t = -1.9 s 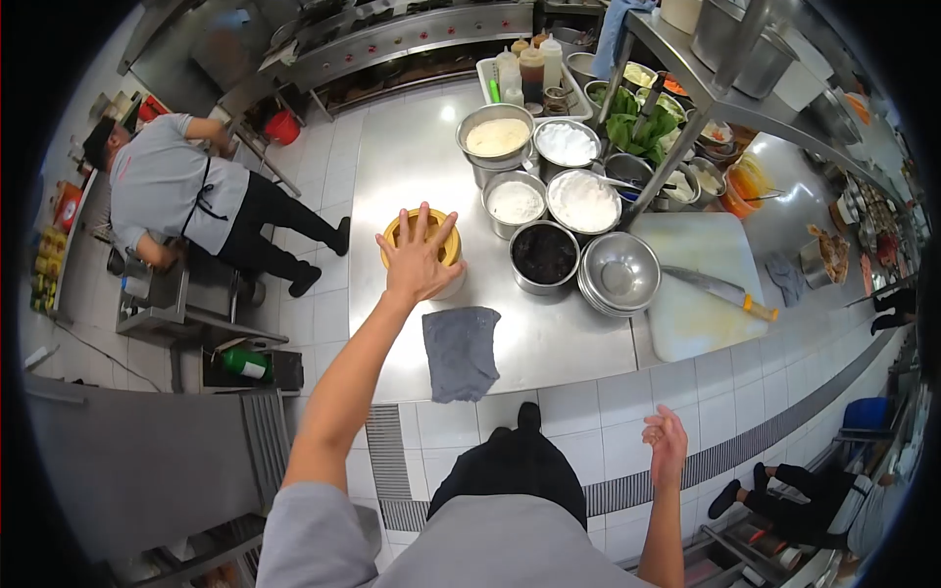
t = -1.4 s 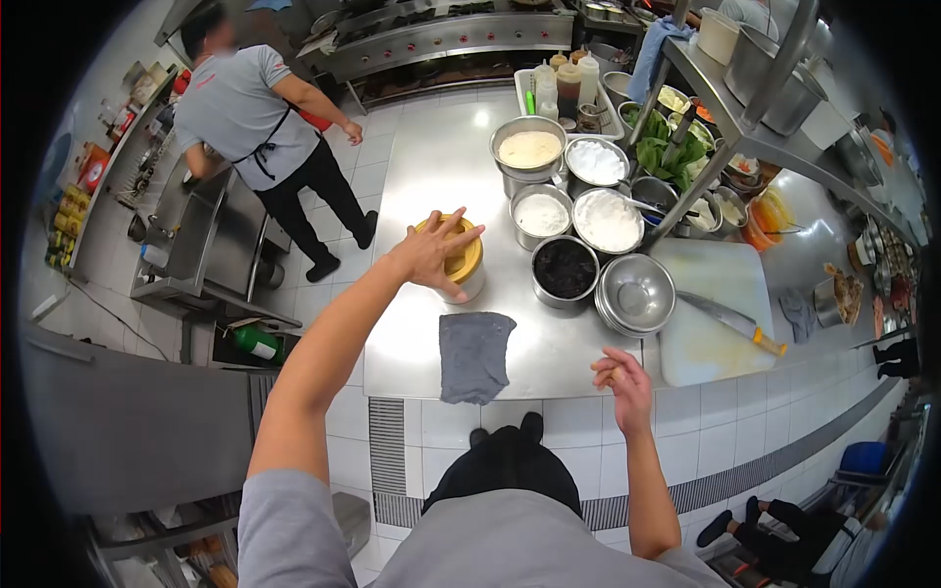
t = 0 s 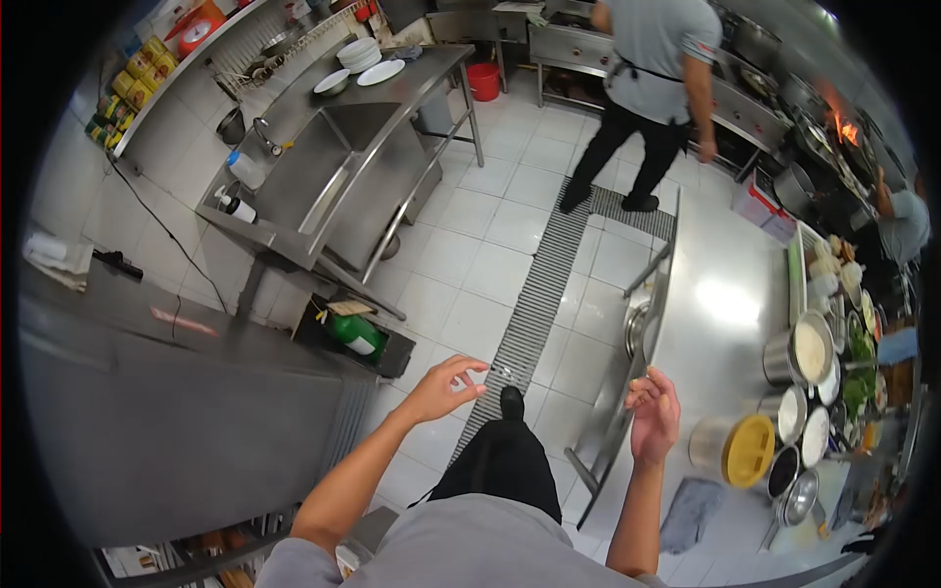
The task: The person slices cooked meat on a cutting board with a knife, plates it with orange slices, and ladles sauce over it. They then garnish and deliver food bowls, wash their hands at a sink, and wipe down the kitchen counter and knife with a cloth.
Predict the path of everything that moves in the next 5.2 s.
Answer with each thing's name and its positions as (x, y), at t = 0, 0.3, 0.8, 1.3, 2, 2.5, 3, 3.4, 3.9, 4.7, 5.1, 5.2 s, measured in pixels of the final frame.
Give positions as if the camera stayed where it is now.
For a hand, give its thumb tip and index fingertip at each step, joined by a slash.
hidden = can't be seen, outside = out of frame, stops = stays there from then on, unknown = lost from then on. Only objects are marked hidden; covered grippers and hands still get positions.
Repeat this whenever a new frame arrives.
left hand: (482, 388)/(486, 367) (431, 330)/(434, 316) (298, 159)/(302, 156) (287, 141)/(290, 149) (287, 179)/(290, 182) (292, 168)/(297, 163) (289, 159)/(293, 159) (289, 152)/(291, 154) (277, 172)/(278, 175) (279, 188)/(281, 192) (280, 182)/(278, 184) (276, 176)/(273, 179)
right hand: (666, 395)/(651, 364) (554, 225)/(536, 214) (369, 133)/(361, 140) (352, 123)/(351, 129) (285, 163)/(284, 166) (280, 152)/(282, 153) (274, 144)/(273, 145) (278, 144)/(273, 137) (294, 153)/(298, 152) (290, 143)/(293, 142) (317, 155)/(318, 159) (318, 158)/(319, 159)

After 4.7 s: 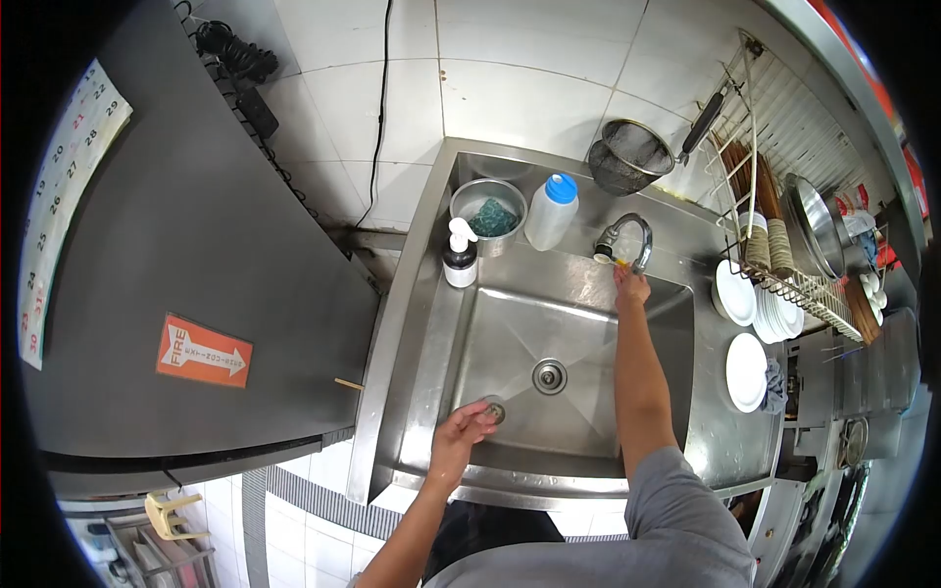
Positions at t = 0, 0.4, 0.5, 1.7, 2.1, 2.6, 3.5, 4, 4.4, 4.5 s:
left hand: (483, 416)/(485, 403) (487, 433)/(488, 416) (487, 444)/(488, 424) outside outside outside outside outside outside outside
right hand: (626, 261)/(630, 261) (615, 302)/(610, 302) (605, 322)/(604, 322) outside outside outside outside outside outside outside

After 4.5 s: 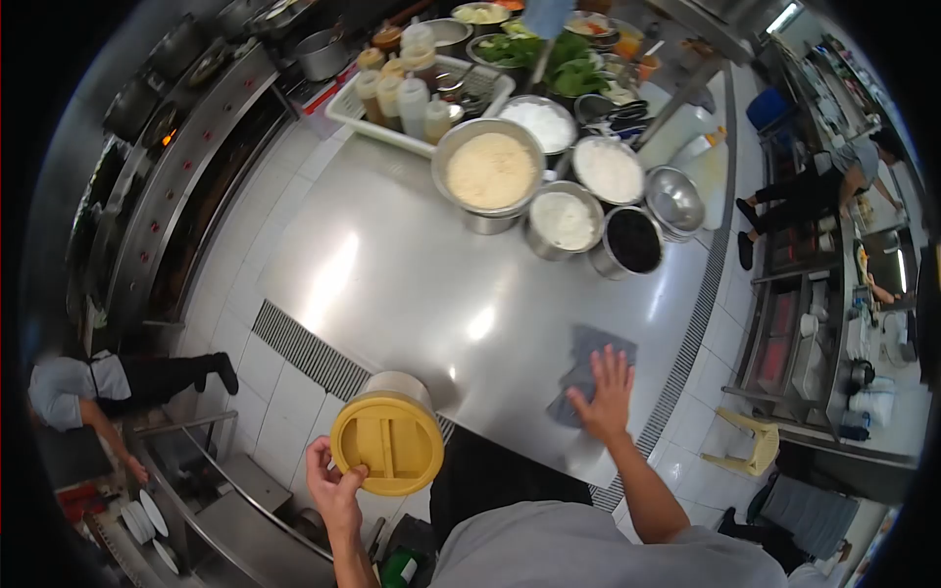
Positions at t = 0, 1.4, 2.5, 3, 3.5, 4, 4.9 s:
plastic container with yellow lid: (388, 437) (795, 357) (752, 239) (652, 170) hidden hidden hidden
gray cloth: (594, 375) (675, 286) stops
gray cloth: (696, 95) (696, 95) (696, 95) (696, 95) (696, 95) (689, 94) (784, 146)
knife with yellow-orange handle: (694, 148) (694, 148) (694, 148) (694, 148) (694, 148) (729, 113) (801, 189)
left hand: (361, 466)/(336, 436) (821, 361)/(817, 339) (753, 242)/(744, 235) (647, 167)/(640, 168) (749, 161)/(747, 148) (745, 107)/(739, 94) (844, 140)/(843, 144)
right hand: (567, 386)/(590, 347) (810, 364)/(797, 340) (783, 258)/(767, 258) (770, 260)/(763, 261) (769, 178)/(765, 169) (694, 95)/(683, 84) (776, 152)/(767, 148)

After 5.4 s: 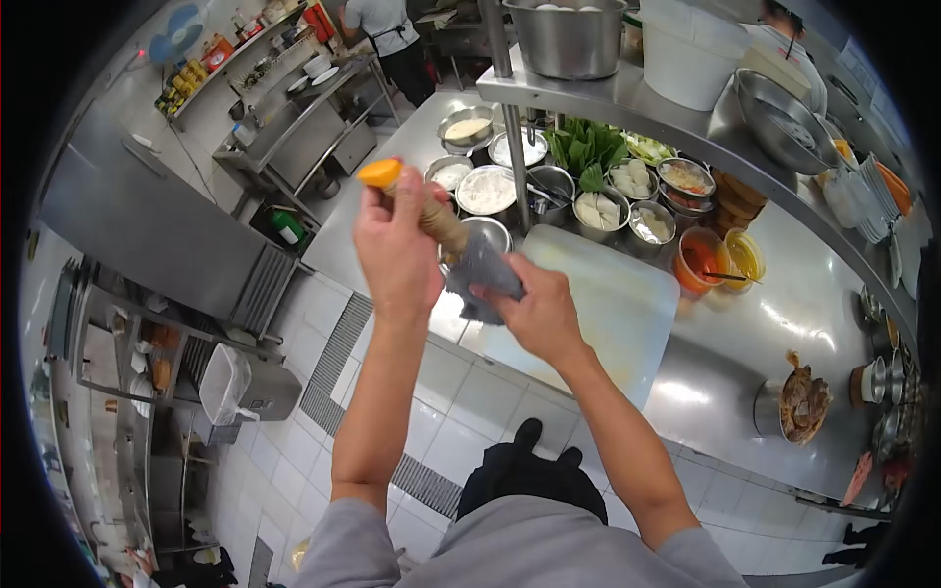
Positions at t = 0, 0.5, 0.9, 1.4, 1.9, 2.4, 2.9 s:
gray cloth: (485, 279) (666, 374) (740, 391) (730, 388) (805, 379) stops
knife with yellow-orange handle: (448, 235) (460, 202) (678, 350) (635, 334) (658, 338) stops
steel pot of cooked meat: (794, 404) (794, 404) (794, 404) (794, 404) (794, 404) (785, 405) (771, 405)
left hand: (400, 168)/(400, 156) (397, 76)/(423, 55) (677, 404)/(710, 374) (639, 385)/(663, 367) (755, 400)/(768, 374) (782, 410)/(796, 386) (768, 387)/(766, 371)
right hand: (486, 289)/(497, 261) (654, 396)/(661, 369) (709, 385)/(732, 369) (680, 410)/(687, 384) (752, 422)/(760, 411) (813, 405)/(814, 404) (784, 447)/(789, 439)

